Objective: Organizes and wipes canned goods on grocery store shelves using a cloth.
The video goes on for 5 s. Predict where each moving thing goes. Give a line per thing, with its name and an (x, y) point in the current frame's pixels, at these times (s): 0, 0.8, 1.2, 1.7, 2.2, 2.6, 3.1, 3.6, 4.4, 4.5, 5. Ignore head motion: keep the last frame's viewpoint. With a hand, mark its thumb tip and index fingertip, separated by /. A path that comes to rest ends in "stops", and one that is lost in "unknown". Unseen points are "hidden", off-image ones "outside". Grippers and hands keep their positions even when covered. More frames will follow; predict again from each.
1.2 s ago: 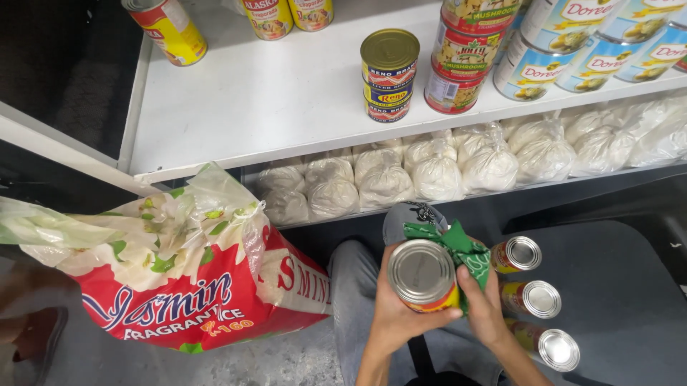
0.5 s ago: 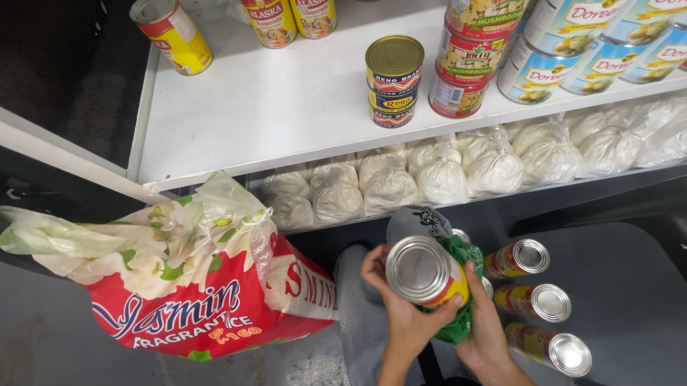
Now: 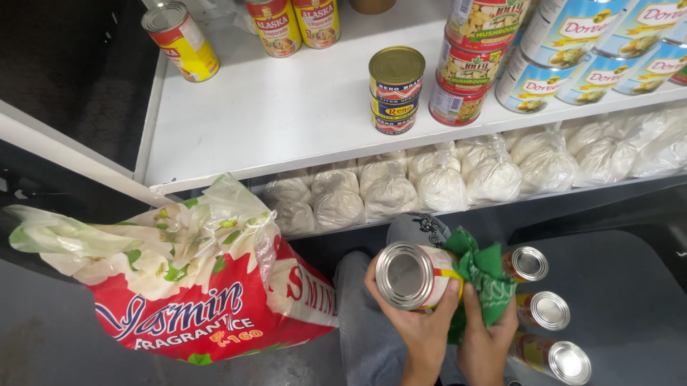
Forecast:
red and yellow Alaska milk can: (419, 278) (444, 297) (459, 298) (463, 279) (465, 263) (348, 156) (282, 86) (266, 71) (241, 15) (243, 12) (239, 9)
green patterned cloth: (479, 279) (475, 270) (474, 243) (432, 252) (417, 248) (327, 255) (307, 248) (291, 136) (240, 65) (241, 62) (233, 62)
left hand: (454, 284)/(387, 258) (461, 332)/(449, 248) (424, 319)/(440, 263) (473, 306)/(447, 257) (420, 268)/(427, 254) (330, 264)/(324, 247) (333, 262)/(292, 225) (287, 174)/(264, 104) (239, 66)/(226, 9) (240, 61)/(226, 7) (246, 63)/(226, 3)
right hand: (472, 291)/(481, 272) (469, 338)/(461, 262) (479, 332)/(476, 257) (470, 299)/(477, 261) (441, 285)/(484, 238) (341, 182)/(365, 111) (274, 92)/(285, 41) (271, 102)/(281, 22) (248, 35)/(245, 7) (248, 32)/(246, 7) (245, 31)/outside

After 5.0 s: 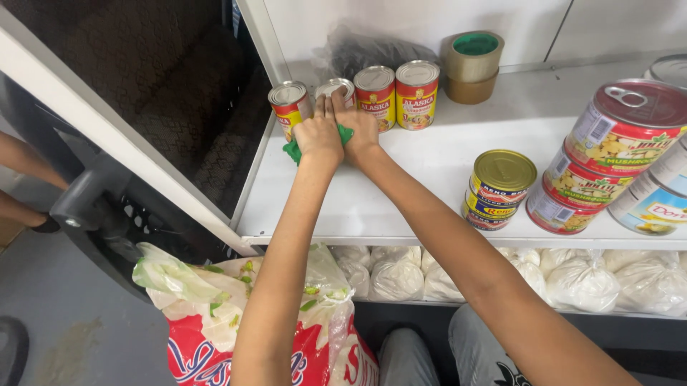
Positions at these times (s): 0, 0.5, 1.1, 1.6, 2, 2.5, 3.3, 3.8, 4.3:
green patterned cloth: (320, 140) (315, 139) (325, 142) (325, 137) (324, 139) (412, 226) (483, 323) (510, 321) outside
red and yellow Alaska milk can: (375, 98) (375, 98) (375, 98) (375, 98) (384, 78) (542, 337) outside outside outside
left hand: (330, 142)/(324, 94) (328, 142)/(322, 94) (333, 141)/(323, 94) (335, 131)/(325, 89) (335, 137)/(320, 88) (411, 250)/(413, 222) outside/(494, 330) outside/(487, 362) outside/(528, 358)
right hand: (335, 115)/(343, 90) (334, 113)/(341, 88) (368, 108)/(396, 72) (364, 104)/(387, 55) (365, 82)/(401, 22) (531, 268)/(540, 192) (573, 348)/(525, 333) outside outside/(599, 365)

